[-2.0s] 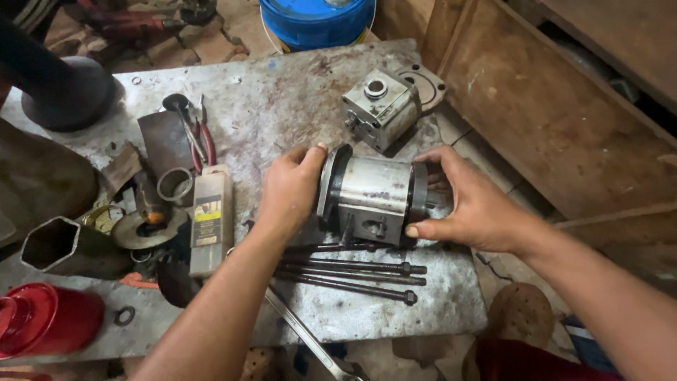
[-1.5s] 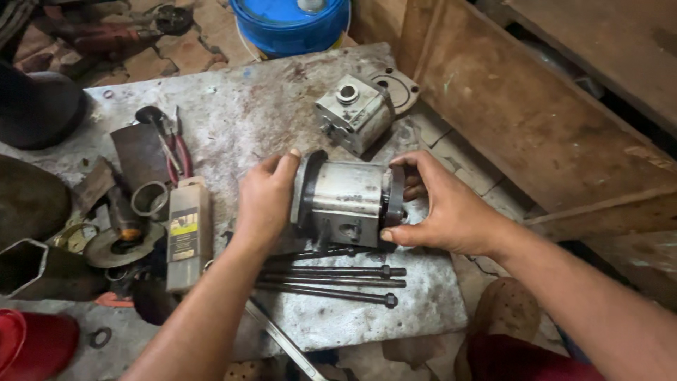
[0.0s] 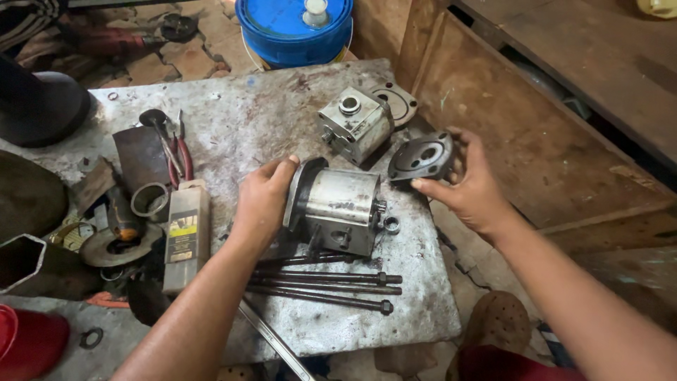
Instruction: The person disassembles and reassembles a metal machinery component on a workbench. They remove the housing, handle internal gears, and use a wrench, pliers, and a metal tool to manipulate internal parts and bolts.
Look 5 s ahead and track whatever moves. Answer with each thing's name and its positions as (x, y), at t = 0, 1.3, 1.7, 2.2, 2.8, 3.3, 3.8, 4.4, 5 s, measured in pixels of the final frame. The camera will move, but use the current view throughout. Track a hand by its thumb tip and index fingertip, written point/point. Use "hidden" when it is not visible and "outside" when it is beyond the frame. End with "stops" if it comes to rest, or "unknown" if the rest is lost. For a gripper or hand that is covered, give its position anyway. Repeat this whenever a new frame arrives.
silver gear pump body with dark flange and drive gear: (336, 206) (336, 208) (343, 206) (341, 209) (345, 210) (333, 207) (315, 205) (313, 213) (311, 207)
small metal coupling ring: (391, 224) (396, 237) stops
left hand: (291, 159)/(292, 169) (290, 156)/(288, 161) (298, 157)/(294, 175) (297, 162)/(294, 174) (299, 164)/(297, 167) (287, 154)/(286, 161) (267, 151)/(270, 159) (275, 157)/(281, 166) (274, 150)/(280, 162)
right hand: (416, 186)/(445, 132) (397, 254)/(402, 226) (389, 235)/(403, 186) (387, 203)/(386, 204) (387, 206)/(386, 211) (377, 210)/(375, 208) (358, 216)/(359, 206) (357, 228)/(364, 216) (357, 225)/(364, 216)

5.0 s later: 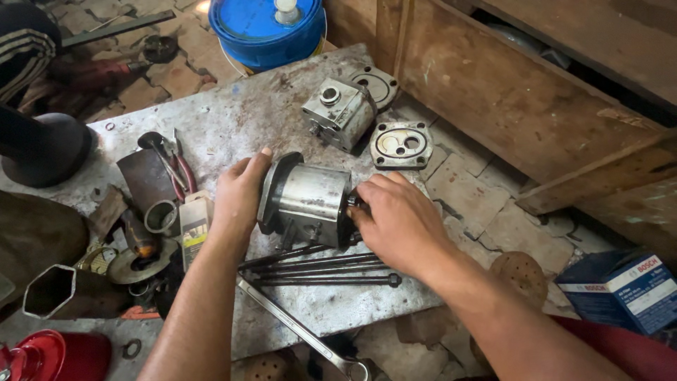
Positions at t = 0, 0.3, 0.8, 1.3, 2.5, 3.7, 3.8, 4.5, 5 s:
silver gear pump body with dark flange and drive gear: (308, 201) (309, 200) (311, 198) (280, 198) (272, 197) stops
left hand: (264, 153)/(273, 164) (266, 146)/(263, 156) (296, 161)/(257, 152) (241, 159)/(243, 160) (266, 188)/(230, 158) (259, 177)/(247, 158) (260, 179)/(248, 160) (271, 194)/(247, 162) (271, 194)/(247, 161)
right hand: (352, 211)/(358, 201) (354, 208)/(357, 182) (382, 154)/(394, 132) (370, 180)/(378, 154) (320, 213)/(330, 179) (326, 191)/(347, 178) (325, 201)/(344, 180) (295, 204)/(311, 173) (291, 201)/(306, 165)

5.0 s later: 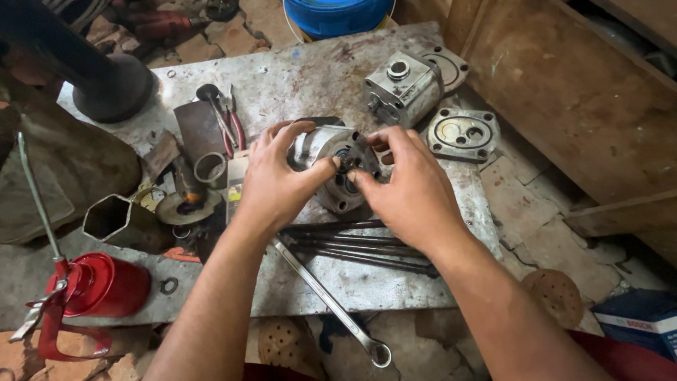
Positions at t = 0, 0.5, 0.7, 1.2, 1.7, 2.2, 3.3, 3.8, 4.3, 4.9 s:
silver gear pump body with dark flange and drive gear: (332, 164) (329, 163) (330, 164) (323, 164) (339, 168) (346, 170) (359, 167) (361, 172) (363, 176) (368, 171)
long silver ring wrench: (323, 293) (323, 293) (323, 293) (323, 293) (323, 293) (323, 293) (323, 293) (323, 293) (323, 293) (348, 296)
left hand: (332, 165)/(310, 129) (320, 142)/(306, 126) (317, 138)/(309, 129) (283, 121)/(282, 123) (299, 205)/(287, 163) (353, 220)/(302, 204) (312, 197)/(307, 187) (326, 207)/(312, 203) (326, 213)/(317, 200) (343, 237)/(328, 174)
right hand: (351, 175)/(372, 140) (338, 166)/(364, 175) (339, 160)/(360, 176) (349, 154)/(367, 168) (384, 146)/(401, 148) (394, 145)/(408, 145) (402, 205)/(405, 192) (411, 189)/(412, 174) (394, 265)/(406, 245) (370, 335)/(365, 303)

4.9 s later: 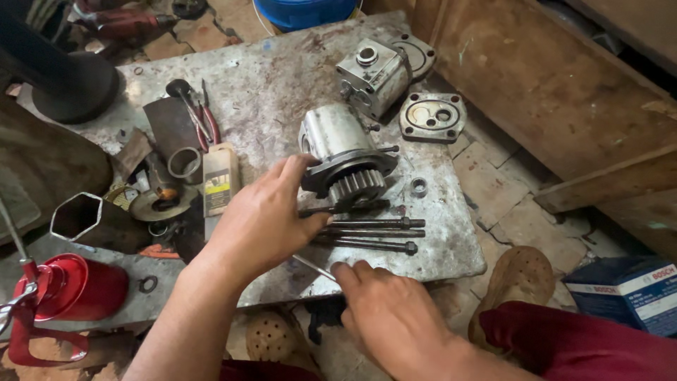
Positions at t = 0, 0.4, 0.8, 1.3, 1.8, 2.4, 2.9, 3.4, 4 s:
long silver ring wrench: (330, 275) (452, 247) (492, 230) (512, 214) (491, 182) (503, 224) (488, 168) (494, 162) (457, 154)
left hand: (322, 218)/(305, 158) (304, 215)/(303, 160) (361, 230)/(350, 125) (367, 217)/(357, 143) (361, 221)/(350, 139) (364, 233)/(353, 134) (367, 218)/(348, 144) (364, 215)/(351, 145) (358, 217)/(351, 148)
right hand: (353, 313)/(348, 283) (487, 263)/(473, 244) (526, 243)/(510, 214) (549, 213)/(558, 191) (462, 182)/(434, 186) (448, 244)/(434, 215) (434, 204)/(416, 183) (528, 134)/(538, 125) (421, 168)/(409, 159)

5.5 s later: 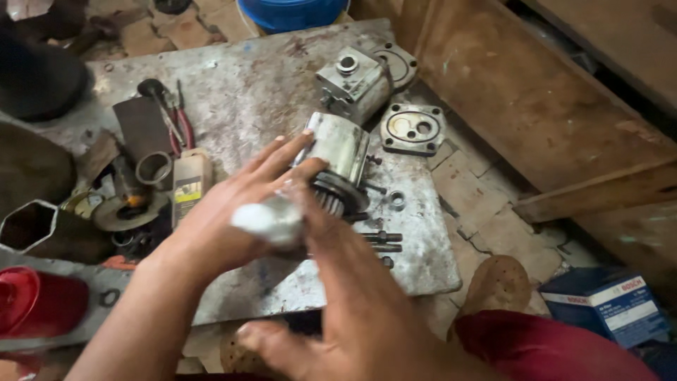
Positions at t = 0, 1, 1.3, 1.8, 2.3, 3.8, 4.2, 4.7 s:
silver gear pump body with dark flange and drive gear: (334, 161) (340, 166) (333, 165) (329, 179) (329, 181) (342, 184) (340, 186) (331, 184)
long silver ring wrench: (277, 224) (252, 207) (190, 183) (171, 140) (164, 129) (203, 123) (184, 125) (177, 129)
left hand: (301, 240)/(325, 158) (329, 190)/(309, 159) (295, 172)/(289, 146) (251, 136)/(275, 147) (242, 133)/(263, 157) (257, 127)/(273, 157) (254, 131)/(271, 157) (244, 128)/(265, 154)
right hand: (257, 337)/(302, 188) (373, 153)/(382, 116) (361, 173)/(375, 133) (357, 231)/(385, 173) (396, 169)/(395, 166) (393, 173)/(396, 189) (410, 151)/(408, 156) (403, 149)/(403, 145)

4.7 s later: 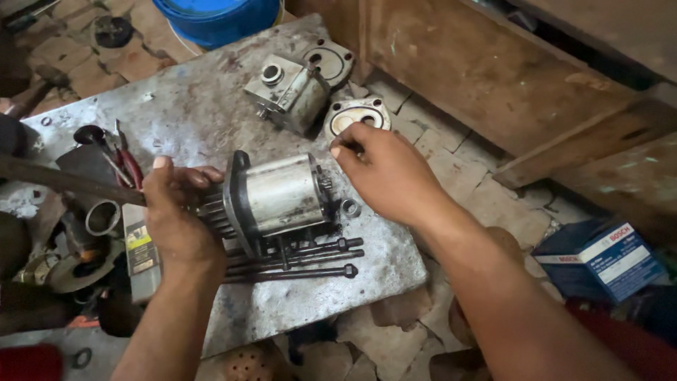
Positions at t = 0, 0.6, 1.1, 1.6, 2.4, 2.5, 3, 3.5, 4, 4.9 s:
silver gear pump body with dark flange and drive gear: (273, 201) (273, 198) (267, 201) (246, 184) (254, 184) (254, 184) (251, 190) (245, 198) (248, 193) (303, 204)
long silver ring wrench: (74, 183) (71, 173) (75, 124) (109, 122) (118, 117) (120, 116) (129, 107) (156, 92) (161, 96) (190, 115)
left hand: (156, 165)/(191, 186) (152, 159)/(191, 181) (152, 131)/(191, 160) (161, 124)/(186, 149) (170, 121)/(193, 152) (170, 120)/(195, 152) (178, 118)/(200, 147) (206, 118)/(220, 138) (180, 113)/(204, 137) (213, 133)/(238, 150)
right hand: (334, 152)/(338, 145) (333, 190)/(329, 163) (324, 212)/(328, 195) (334, 174)/(335, 156) (317, 194)/(315, 160) (298, 211)/(301, 148) (295, 229)/(307, 171) (293, 234)/(302, 178) (292, 220)/(303, 181) (321, 183)/(332, 147)

